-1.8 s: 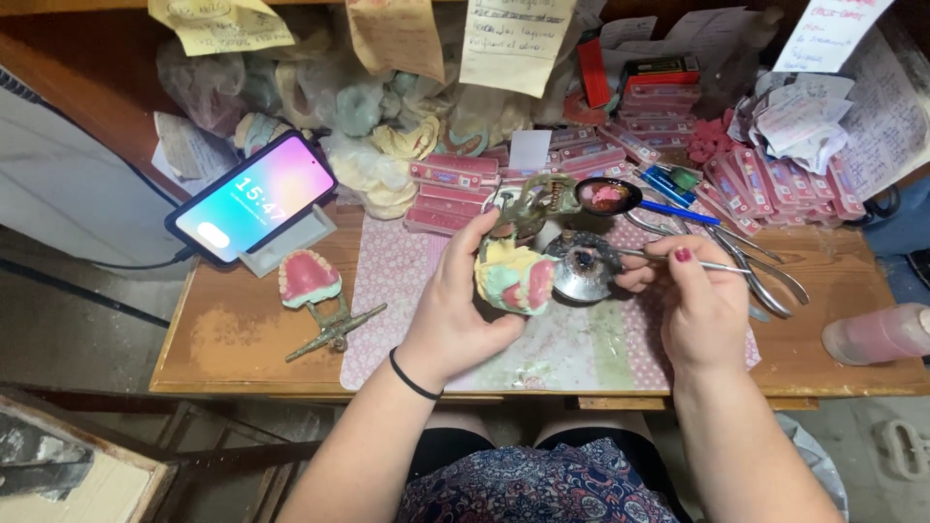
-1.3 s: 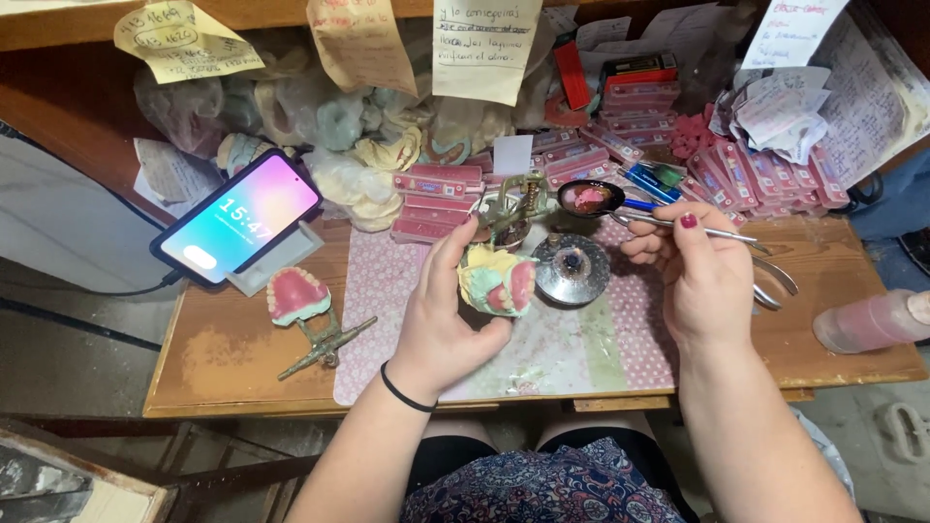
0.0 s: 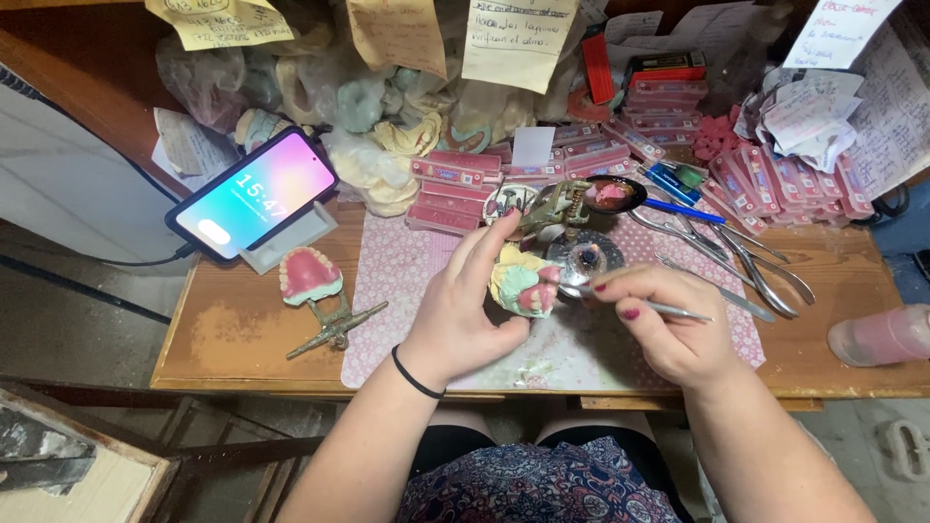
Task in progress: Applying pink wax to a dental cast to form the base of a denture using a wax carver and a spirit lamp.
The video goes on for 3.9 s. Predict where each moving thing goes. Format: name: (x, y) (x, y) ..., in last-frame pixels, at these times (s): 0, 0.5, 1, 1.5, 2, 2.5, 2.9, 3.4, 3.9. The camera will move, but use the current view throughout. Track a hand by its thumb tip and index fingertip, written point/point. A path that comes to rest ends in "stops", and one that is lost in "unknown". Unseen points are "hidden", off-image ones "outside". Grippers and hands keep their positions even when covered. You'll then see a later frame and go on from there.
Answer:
yellow and green dental cast with pink wax on metal articulator: (523, 269) (522, 268) (522, 266) (508, 253) (507, 257) (497, 260) (503, 267) (516, 270) (514, 270)
metal wax carver: (634, 304) (639, 294) (648, 315) (677, 258) (675, 265) (679, 265) (671, 280) (626, 317) (633, 326)
left hand: (515, 320)/(517, 212) (512, 320)/(512, 213) (510, 319)/(504, 208) (516, 315)/(474, 207) (524, 323)/(479, 215) (512, 318)/(454, 232) (528, 318)/(472, 231) stops
right hand: (616, 299)/(598, 296) (634, 300)/(612, 293) (644, 318)/(619, 311) (682, 245)/(655, 246) (680, 250)/(654, 252) (683, 250)/(659, 254) (683, 265)/(649, 272) (627, 326)/(599, 316) (641, 338)/(606, 324)

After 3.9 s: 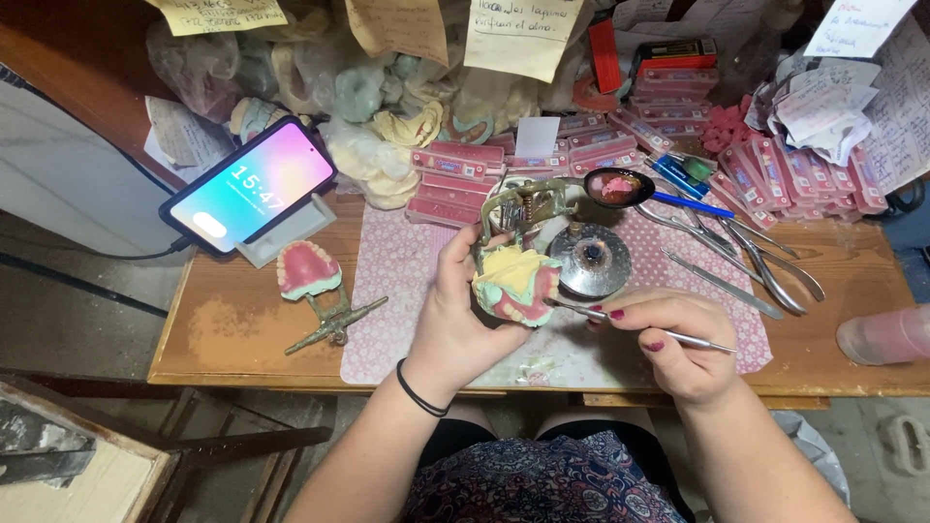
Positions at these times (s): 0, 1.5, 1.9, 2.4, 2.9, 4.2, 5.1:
metal wax carver: (639, 325) (638, 334) (640, 331) (640, 330) (702, 269) (634, 313) (629, 306)
right hand: (647, 338)/(610, 322) (641, 350)/(612, 337) (638, 347)/(613, 335) (635, 344)/(612, 335) (709, 271)/(682, 255) (641, 323)/(618, 308) (623, 310)/(607, 298)

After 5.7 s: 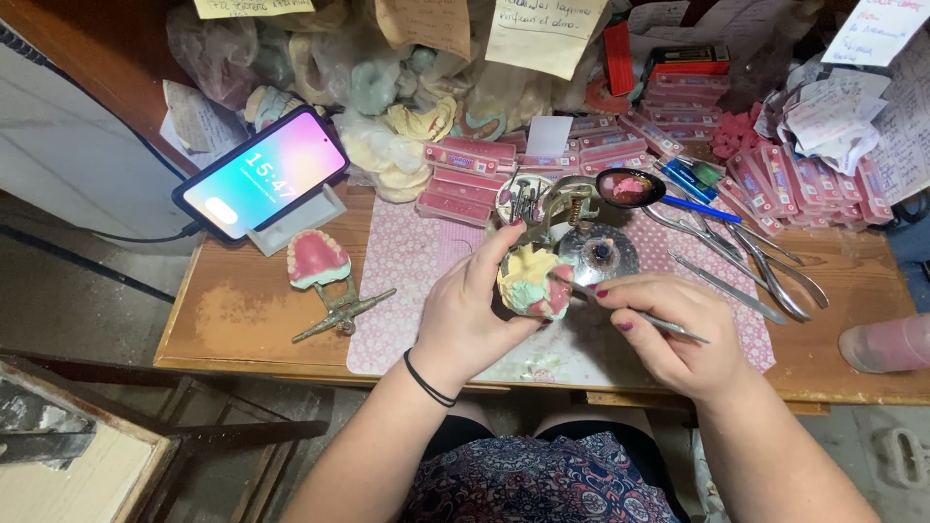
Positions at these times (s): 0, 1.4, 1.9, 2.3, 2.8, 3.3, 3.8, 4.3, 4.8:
yellow and green dental cast with pink wax on metal articulator: (535, 266) (508, 258) (513, 256) (512, 262) (523, 265) (520, 268) stops
metal wax carver: (631, 309) (687, 257) (686, 260) (725, 227) (730, 221) (656, 310) (632, 322) (650, 316) (656, 317)
left hand: (537, 317)/(520, 226) (525, 316)/(480, 230) (528, 312)/(495, 240) (534, 317)/(495, 222) (539, 306)/(501, 219) (532, 312)/(509, 217) (533, 316)/(509, 216) (528, 315)/(497, 216) (530, 315)/(496, 216)
right hand: (614, 311)/(600, 302) (700, 247)/(671, 245) (698, 248)/(669, 248) (746, 215)/(710, 212) (739, 211)/(713, 205) (663, 313)/(635, 304) (633, 334)/(612, 319) (657, 329)/(631, 318) (662, 329)/(639, 319)

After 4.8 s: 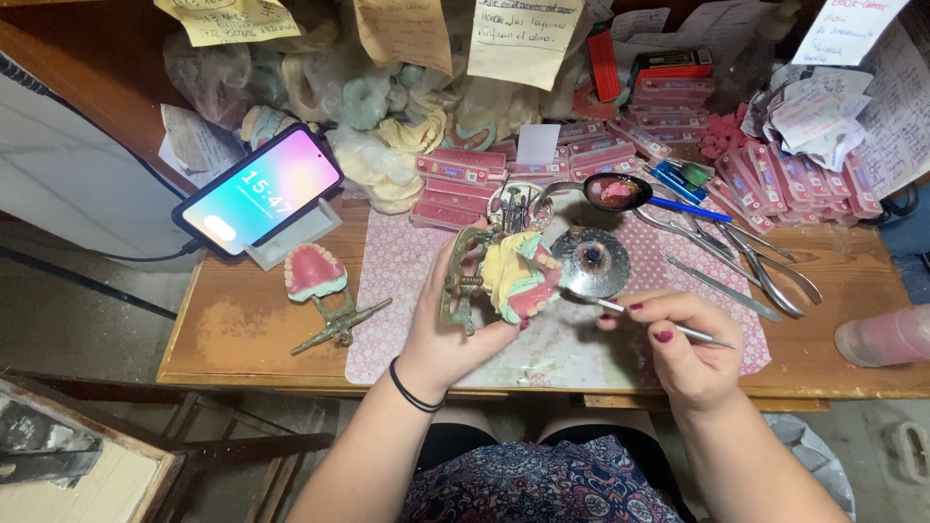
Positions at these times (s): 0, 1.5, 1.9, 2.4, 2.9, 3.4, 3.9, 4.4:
metal wax carver: (645, 318) (640, 313) (632, 326) (679, 271) stops
left hand: (521, 320)/(485, 224) (526, 317)/(477, 261) (528, 319)/(477, 263) (522, 316)/(475, 247) (552, 307)/(510, 260) (541, 306)/(489, 232) (533, 312)/(482, 234) (534, 312)/(485, 231)
right hand: (652, 330)/(629, 320) (643, 323)/(621, 312) (626, 338)/(608, 325) (687, 262)/(669, 260) (675, 263)/(649, 257) (684, 261)/(655, 258) stops

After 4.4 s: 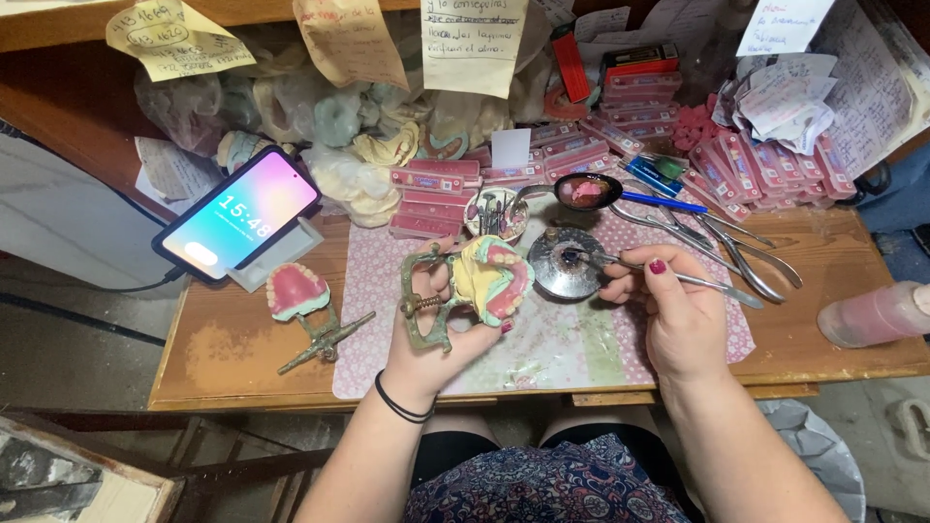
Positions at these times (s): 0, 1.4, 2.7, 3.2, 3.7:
metal wax carver: (648, 270) (622, 333) (595, 348) (586, 353) (600, 334)
right hand: (652, 259)/(627, 256) (622, 352)/(590, 329) (601, 372)/(576, 344) (589, 375)/(565, 346) (598, 351)/(569, 321)

